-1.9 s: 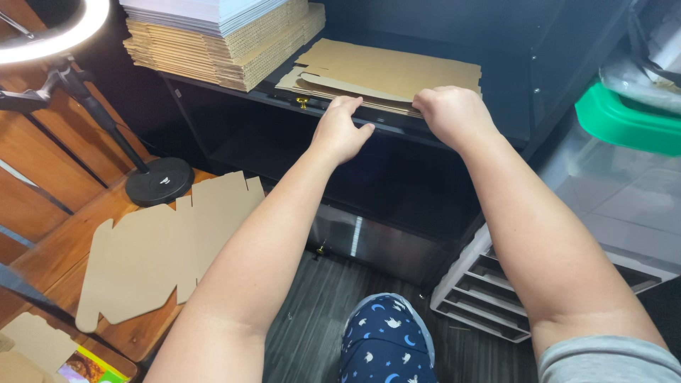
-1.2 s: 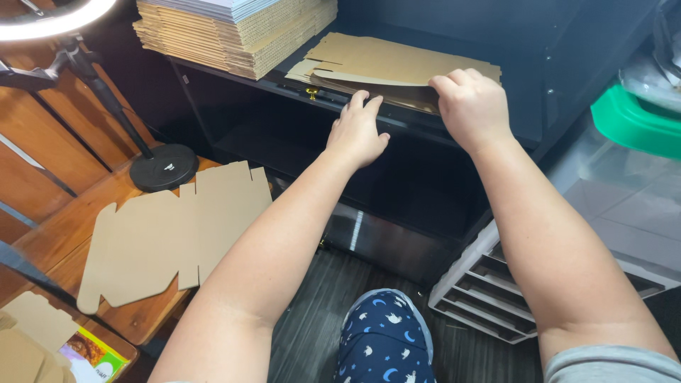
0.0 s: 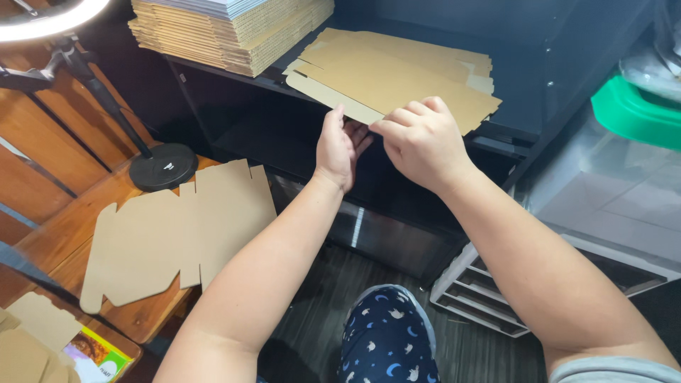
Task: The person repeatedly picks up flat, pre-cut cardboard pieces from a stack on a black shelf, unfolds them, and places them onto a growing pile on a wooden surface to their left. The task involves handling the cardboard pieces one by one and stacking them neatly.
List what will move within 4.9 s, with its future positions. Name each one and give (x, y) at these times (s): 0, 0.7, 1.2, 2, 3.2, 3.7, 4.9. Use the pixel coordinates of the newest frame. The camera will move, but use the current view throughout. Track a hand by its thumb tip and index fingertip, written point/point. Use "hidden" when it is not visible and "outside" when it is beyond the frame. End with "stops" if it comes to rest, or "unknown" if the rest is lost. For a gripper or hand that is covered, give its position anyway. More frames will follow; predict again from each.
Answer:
flat brown die-cut cardboard box blank: (396, 83) (381, 98) (342, 107) (267, 205) (197, 230) stops
left hand: (346, 109)/(356, 106) (350, 139)/(348, 128) (342, 155)/(348, 138) (144, 221)/(139, 215) (89, 269)/(76, 266) (96, 271)/(80, 271) (115, 262)/(92, 257)
right hand: (388, 132)/(383, 137) (373, 150)/(374, 129) (379, 124)/(391, 135) (370, 175)/(367, 159) (280, 236)/(283, 226) stops

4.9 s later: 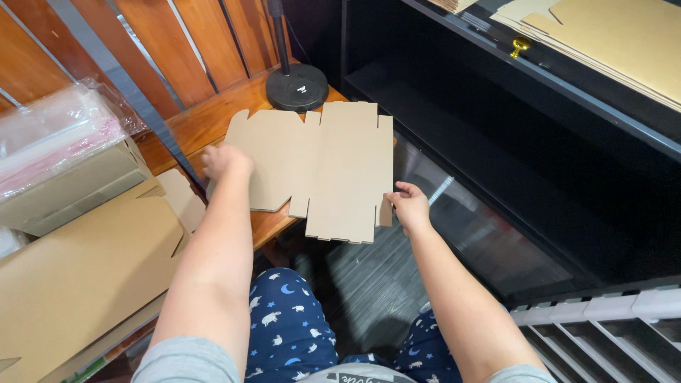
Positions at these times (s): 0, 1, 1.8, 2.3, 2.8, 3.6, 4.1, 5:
flat brown die-cut cardboard box blank: (619, 40) (619, 40) (619, 40) (619, 40) (619, 40) (619, 40) (660, 38) (652, 38)
left hand: (242, 166)/(224, 154) (313, 189)/(301, 172) (318, 191)/(305, 170) (318, 192)/(305, 171) (321, 190)/(308, 171) (346, 132)/(340, 125) (554, 22)/(554, 13) (561, 55)/(546, 13)
right hand: (387, 198)/(398, 189) (387, 216)/(395, 207) (392, 217)/(395, 211) (388, 220)/(393, 212) (393, 217)/(397, 213) outside outside outside

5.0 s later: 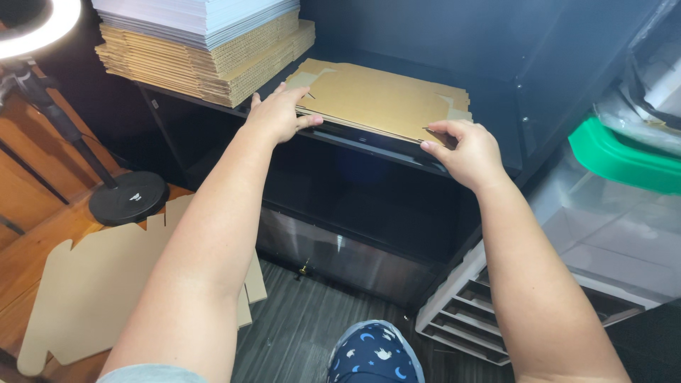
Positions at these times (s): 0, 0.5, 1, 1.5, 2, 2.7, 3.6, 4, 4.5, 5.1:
flat brown die-cut cardboard box blank: (378, 99) (379, 100) (380, 101) (370, 114) (368, 120) (364, 132) (253, 246) (235, 263) (222, 265) (195, 254)
left hand: (328, 122)/(310, 95) (329, 125)/(310, 91) (326, 135)/(312, 97) (289, 138)/(298, 111) (289, 130)/(272, 148) (309, 151)/(295, 148) (194, 252)/(193, 224) (174, 264)/(175, 237) (188, 256)/(171, 228) (260, 277)/(243, 272)
right hand: (427, 151)/(433, 135) (428, 147)/(430, 133) (434, 151)/(437, 138) (436, 173)/(442, 160) (444, 186)/(437, 208) (397, 191)/(401, 192) (360, 259)/(339, 238) (307, 292)/(298, 269) (279, 273)/(272, 261) (237, 269)/(235, 261)

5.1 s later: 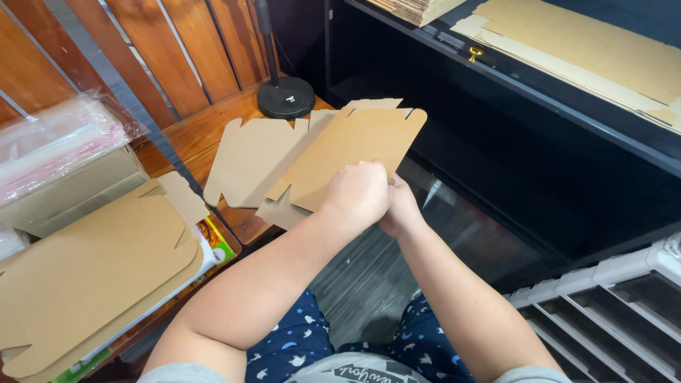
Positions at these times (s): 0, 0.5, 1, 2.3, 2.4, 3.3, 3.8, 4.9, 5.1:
flat brown die-cut cardboard box blank: (346, 154) (358, 156) (313, 165) (301, 171) stops
left hand: (389, 194)/(373, 185) (332, 154)/(347, 146) (218, 127)/(231, 124) (216, 178)/(212, 171) (218, 181)/(212, 172) (286, 180)/(280, 166) (298, 193)/(298, 179) stops
right hand: (366, 182)/(365, 176) (367, 189)/(370, 163) (400, 175)/(397, 164) (375, 205)/(377, 190) (376, 205)/(378, 192) (373, 209)/(384, 199) (376, 215)/(380, 205) (375, 215)/(378, 211) (374, 217)/(376, 213)

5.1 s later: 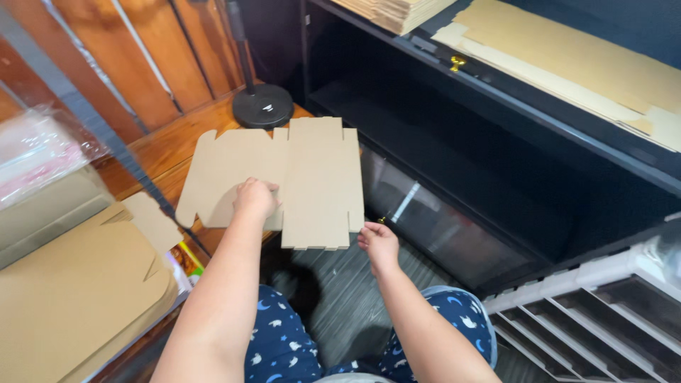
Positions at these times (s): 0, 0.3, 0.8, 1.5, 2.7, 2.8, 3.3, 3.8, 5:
flat brown die-cut cardboard box blank: (569, 62) (569, 62) (569, 62) (569, 62) (566, 51) (567, 50) (575, 52) (570, 52) (577, 48)
left hand: (282, 203)/(281, 189) (283, 200)/(282, 186) (280, 199)/(279, 183) (408, 109)/(404, 100) (437, 73)/(448, 49) (437, 73)/(450, 51) (471, 72)/(473, 47) (503, 69)/(495, 68) (538, 122)/(559, 88)
right hand: (361, 227)/(363, 222) (360, 228)/(363, 224) (367, 221)/(372, 215) (603, 107)/(615, 95) (591, 122)/(611, 103) (592, 122)/(610, 105) (588, 124)/(600, 108) (584, 118)/(598, 106) (610, 93)/(611, 97)

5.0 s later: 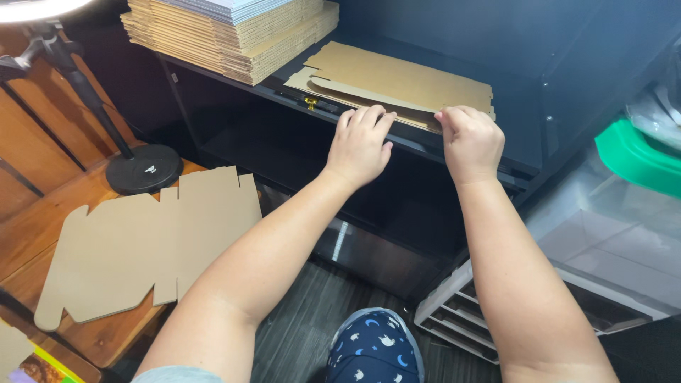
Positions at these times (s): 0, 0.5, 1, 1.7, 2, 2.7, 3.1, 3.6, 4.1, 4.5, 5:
flat brown die-cut cardboard box blank: (401, 83) (398, 93) (388, 117) (377, 131) (365, 136) (282, 217) (187, 230) (169, 232) (172, 242) stops
left hand: (394, 146)/(400, 116) (370, 124)/(379, 130) (367, 149)/(364, 144) (355, 175)/(352, 165) (346, 183)/(343, 182) (129, 239)/(142, 226) (35, 253)/(32, 244) (22, 253)/(3, 235) (34, 257)/(17, 255) (35, 272)/(30, 265) (85, 273)/(35, 271)
right hand: (440, 114)/(443, 117) (429, 142)/(433, 143) (388, 177)/(394, 177) (390, 170)/(388, 172) (419, 144)/(409, 146) (412, 164)/(419, 144) (313, 233)/(315, 220) (267, 248)/(271, 238) (263, 253)/(269, 243) stops

